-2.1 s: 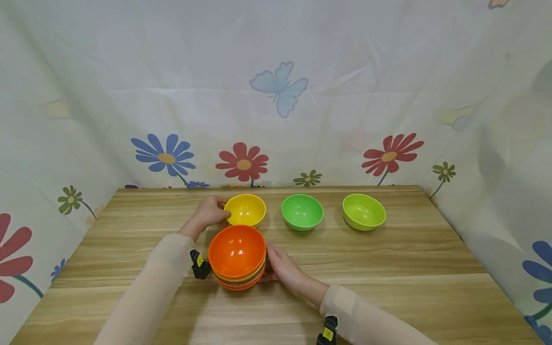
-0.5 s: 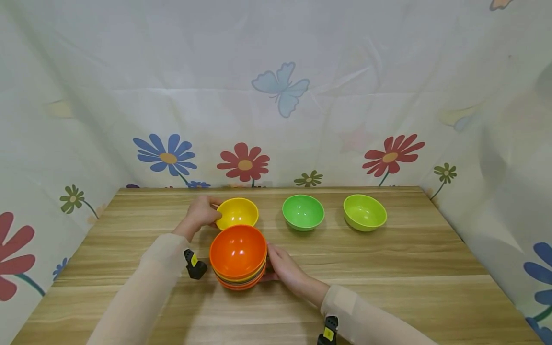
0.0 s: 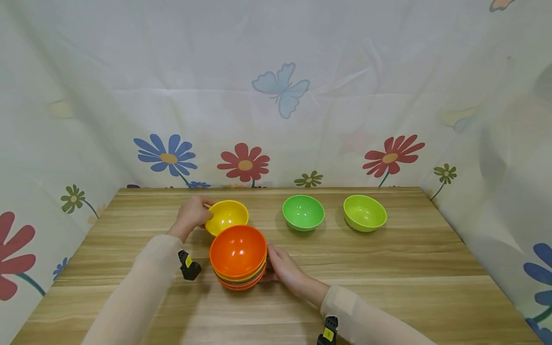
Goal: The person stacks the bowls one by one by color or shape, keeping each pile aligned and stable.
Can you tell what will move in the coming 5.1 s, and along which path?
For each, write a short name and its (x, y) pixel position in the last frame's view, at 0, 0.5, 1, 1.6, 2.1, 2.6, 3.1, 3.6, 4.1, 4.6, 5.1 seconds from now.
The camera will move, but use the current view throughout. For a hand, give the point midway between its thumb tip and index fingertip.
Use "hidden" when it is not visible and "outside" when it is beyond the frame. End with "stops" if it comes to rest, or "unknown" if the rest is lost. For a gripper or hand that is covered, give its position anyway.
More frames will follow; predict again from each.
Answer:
yellow plastic bowl: (227, 218) (215, 218) (209, 213) (207, 207) (211, 207) (221, 215) (231, 229) (236, 241) (237, 245) stops
left hand: (219, 209) (208, 205) (203, 199) (202, 192) (208, 190) (221, 195) (233, 207) (238, 216) (239, 220) stops

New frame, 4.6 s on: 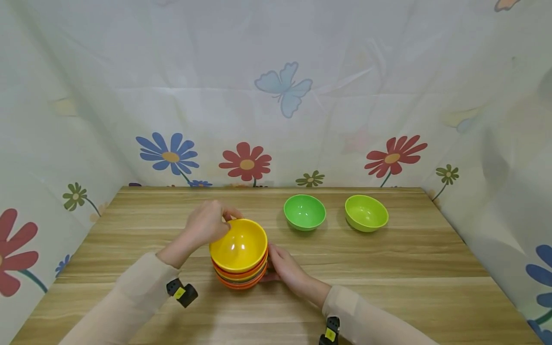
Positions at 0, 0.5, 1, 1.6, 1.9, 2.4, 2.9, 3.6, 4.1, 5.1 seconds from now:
left hand: (241, 221) (242, 222) (242, 223) (243, 223) (243, 223) (238, 218) (222, 222) (218, 233) (220, 242) (223, 246)

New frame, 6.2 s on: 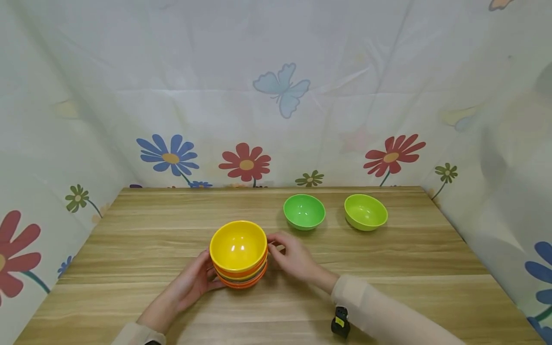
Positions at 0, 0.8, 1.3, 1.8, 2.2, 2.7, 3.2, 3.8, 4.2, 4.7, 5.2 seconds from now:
right hand: (270, 241) (283, 233) (295, 215) (311, 202) (320, 199) (323, 202) stops

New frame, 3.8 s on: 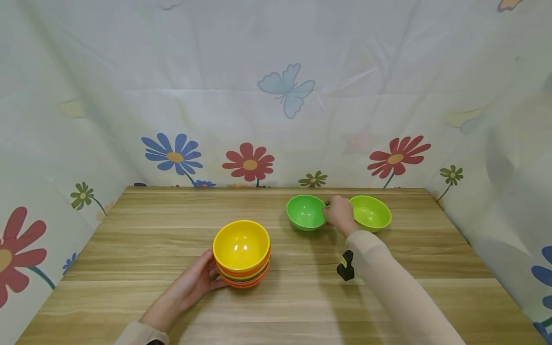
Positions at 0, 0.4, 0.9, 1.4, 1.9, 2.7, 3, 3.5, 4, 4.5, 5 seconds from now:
green plastic bowl: (307, 213) (307, 213) (306, 213) (307, 214) (305, 218) (299, 218) (298, 217) (295, 214) (290, 208) (278, 205) (269, 208)
right hand: (327, 205) (327, 205) (327, 205) (327, 205) (324, 206) (315, 202) (311, 201) (306, 194) (302, 187) (292, 186) (283, 186)

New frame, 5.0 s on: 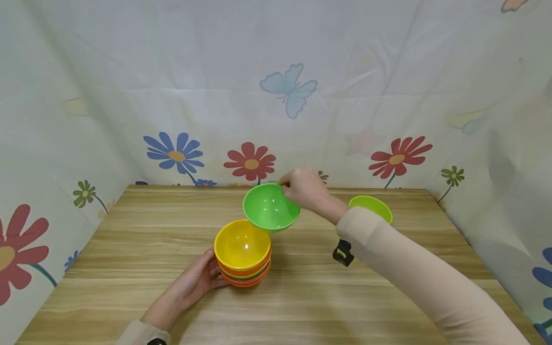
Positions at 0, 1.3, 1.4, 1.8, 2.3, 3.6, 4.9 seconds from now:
green plastic bowl: (271, 208) (245, 233) (244, 234) (243, 238) stops
right hand: (285, 185) (260, 206) (259, 207) (261, 213) (258, 213) (258, 214) (265, 211)

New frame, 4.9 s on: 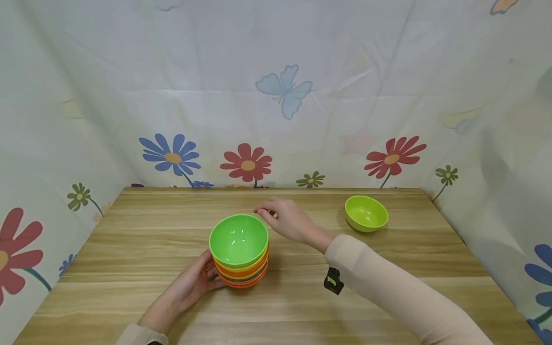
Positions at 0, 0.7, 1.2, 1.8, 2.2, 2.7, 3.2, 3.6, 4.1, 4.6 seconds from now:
right hand: (262, 211) (292, 209) (313, 208) (345, 204) (359, 208) (375, 206) (383, 208) (384, 212) stops

